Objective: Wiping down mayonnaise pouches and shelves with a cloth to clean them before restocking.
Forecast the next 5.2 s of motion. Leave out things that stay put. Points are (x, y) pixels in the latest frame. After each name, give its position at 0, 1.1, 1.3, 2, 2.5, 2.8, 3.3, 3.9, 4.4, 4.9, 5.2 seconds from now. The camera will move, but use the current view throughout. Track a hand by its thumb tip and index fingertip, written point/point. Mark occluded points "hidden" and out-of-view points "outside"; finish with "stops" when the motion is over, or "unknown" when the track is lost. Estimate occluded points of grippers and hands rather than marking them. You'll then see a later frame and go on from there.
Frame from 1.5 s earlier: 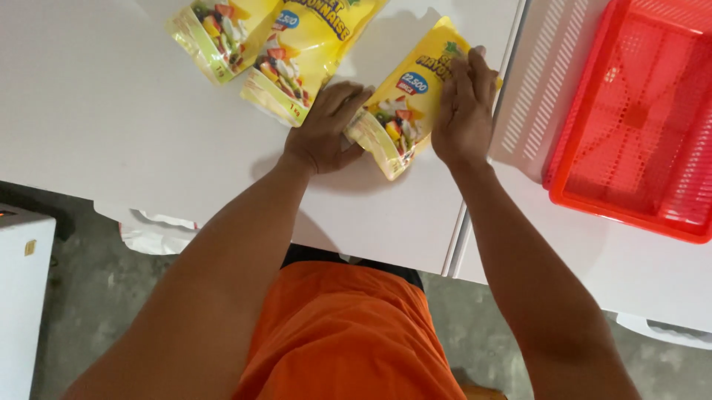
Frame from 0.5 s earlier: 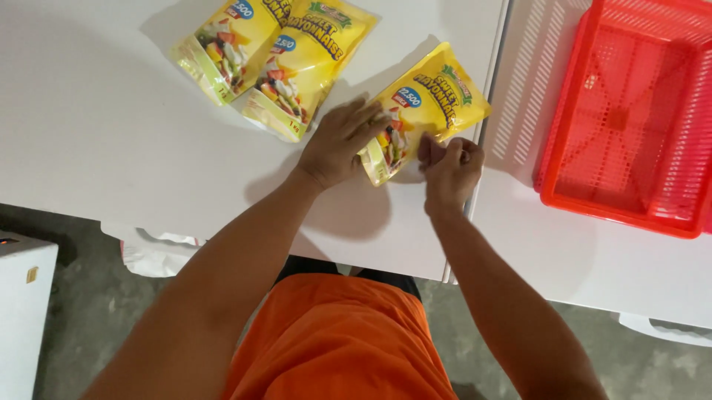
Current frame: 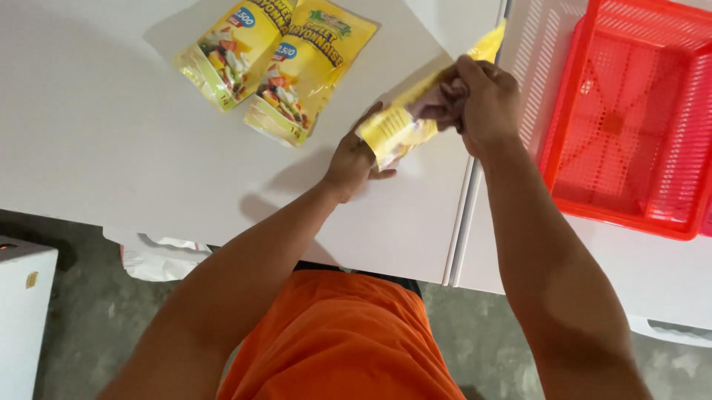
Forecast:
yellow mayonnaise pouch: (425, 102) (425, 120) (414, 114) (427, 109) (424, 103) (410, 107) (423, 96) (453, 63) outside hidden hidden
mauve cleaning cloth: (438, 102) (373, 123) (452, 71) (387, 209) (387, 209) (387, 209) (387, 209) (387, 209) hidden hidden hidden
left hand: (380, 139)/(386, 108) (383, 139)/(393, 140) (388, 140)/(394, 137) (415, 147)/(447, 75) (420, 115)/(410, 71) (394, 103)/(405, 81) (411, 97)/(426, 102) (432, 39)/(438, 40) outside unknown
right hand: (463, 61)/(450, 74) (368, 157)/(370, 119) (431, 90)/(435, 64) (463, 167)/(456, 152) (456, 139)/(427, 143) (415, 129)/(406, 125) (461, 88)/(442, 95) (507, 49)/(495, 47) outside unknown

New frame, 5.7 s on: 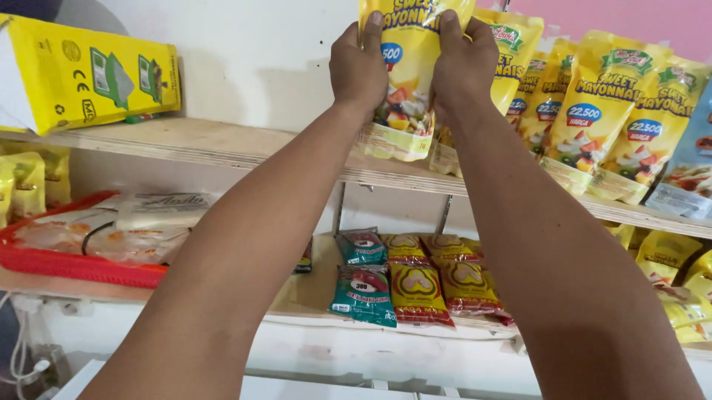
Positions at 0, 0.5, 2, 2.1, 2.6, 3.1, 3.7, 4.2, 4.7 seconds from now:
yellow mayonnaise pouch: (409, 64) (401, 74) (388, 77) (382, 73) (378, 73) (391, 77) (393, 75) (385, 89) hidden
left hand: (376, 15)/(385, 39) (366, 48)/(370, 77) (315, 139)/(310, 139) (317, 138)/(312, 145) (317, 136)/(314, 142) (318, 136)/(311, 139) (324, 133)/(311, 133) (312, 115)/(298, 124) (339, 220)/(319, 206)
right hand: (456, 13)/(450, 26) (353, 147)/(395, 71) (363, 130)/(397, 62) (356, 125)/(394, 58) (359, 126)/(386, 56) (367, 127)/(411, 60) (361, 139)/(395, 111) (364, 152)/(382, 135) (370, 245)/(398, 199)

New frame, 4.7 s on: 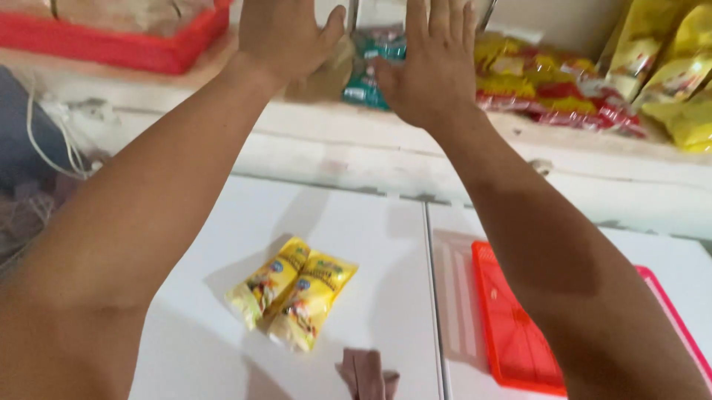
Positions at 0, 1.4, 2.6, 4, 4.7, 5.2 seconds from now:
yellow mayonnaise pouch: (310, 300) (337, 257) (333, 286) (342, 269) (333, 281) (339, 281)
mauve cleaning cloth: (368, 376) (367, 308) (325, 262) (342, 247) (347, 252) (351, 317)
left hand: (340, 20)/(316, 3) (341, 261)/(338, 240) (308, 277)/(309, 280) (311, 242)/(340, 262) (316, 267)/(322, 268) (316, 270)/(324, 273)
right hand: (380, 59)/outside (370, 267)/(374, 265) (331, 265)/(337, 242) (343, 237)/(351, 242) (350, 239)/(352, 224) (356, 306)/(361, 302)

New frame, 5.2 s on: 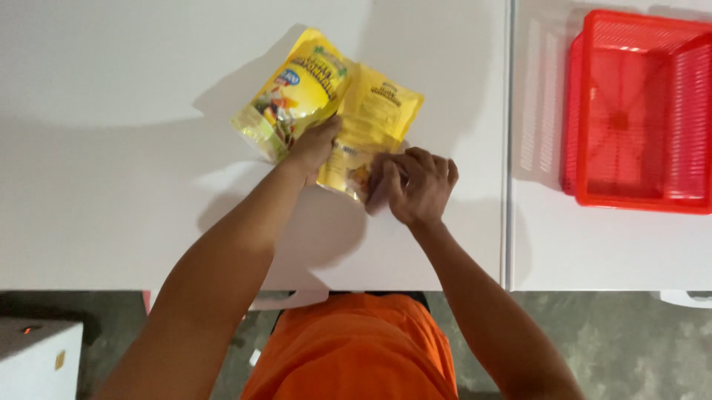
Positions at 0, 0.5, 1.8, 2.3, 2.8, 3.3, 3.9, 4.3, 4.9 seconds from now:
yellow mayonnaise pouch: (367, 133) (397, 144) (449, 103) hidden hidden hidden hidden hidden hidden
mauve cleaning cloth: (380, 183) (377, 212) stops
left hand: (336, 118)/(348, 122) (380, 112)/(362, 106) outside unknown
right hand: (388, 171)/(395, 164) (439, 122)/(391, 117) (448, 150)/(421, 124) outside unknown

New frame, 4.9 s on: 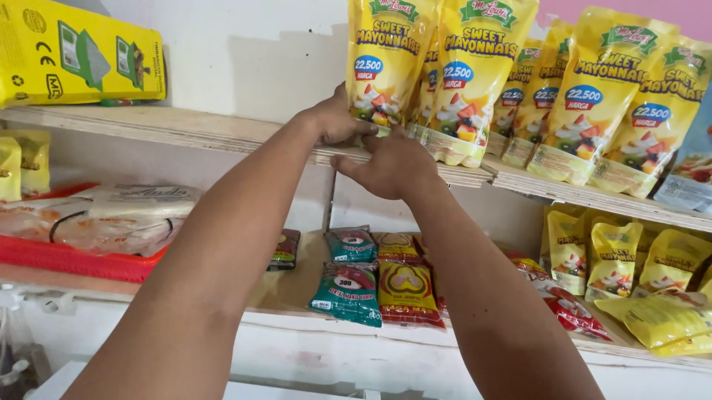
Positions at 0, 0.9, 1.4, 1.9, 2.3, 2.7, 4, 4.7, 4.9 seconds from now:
yellow mayonnaise pouch: (386, 64) (382, 80) hidden hidden hidden hidden hidden hidden hidden
left hand: (376, 131)/(347, 88) (353, 188)/(346, 142) (326, 381)/(322, 343) outside outside outside outside outside outside
right hand: (337, 163)/(369, 144) (355, 200)/(388, 133) (334, 379)/(353, 314) outside outside outside outside outside outside

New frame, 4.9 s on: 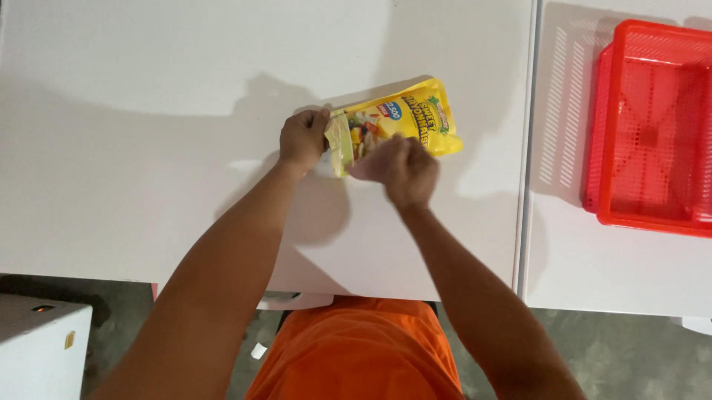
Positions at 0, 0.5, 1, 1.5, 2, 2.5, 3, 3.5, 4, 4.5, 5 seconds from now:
yellow mayonnaise pouch: (392, 126) (398, 149) (401, 147) (390, 110) (368, 81) (410, 51) (491, 37) outside hidden hidden hidden
mauve cleaning cloth: (378, 162) (404, 160) (425, 76) (415, 152) (398, 182) (386, 175) (386, 175) (386, 175) hidden hidden hidden
left hand: (329, 105)/(330, 123) (358, 113)/(362, 110) (384, 85)/(431, 90) (345, 59)/(391, 66) (309, 45)/(360, 36) (374, 8)/(382, 4) outside outside unknown
right hand: (397, 138)/(392, 149) (424, 116)/(416, 128) (395, 118)/(393, 95) (383, 162)/(398, 143) (430, 150)/(407, 165) (443, 114)/(410, 99) (454, 123)/(424, 110) (479, 114)/(461, 98) outside unknown

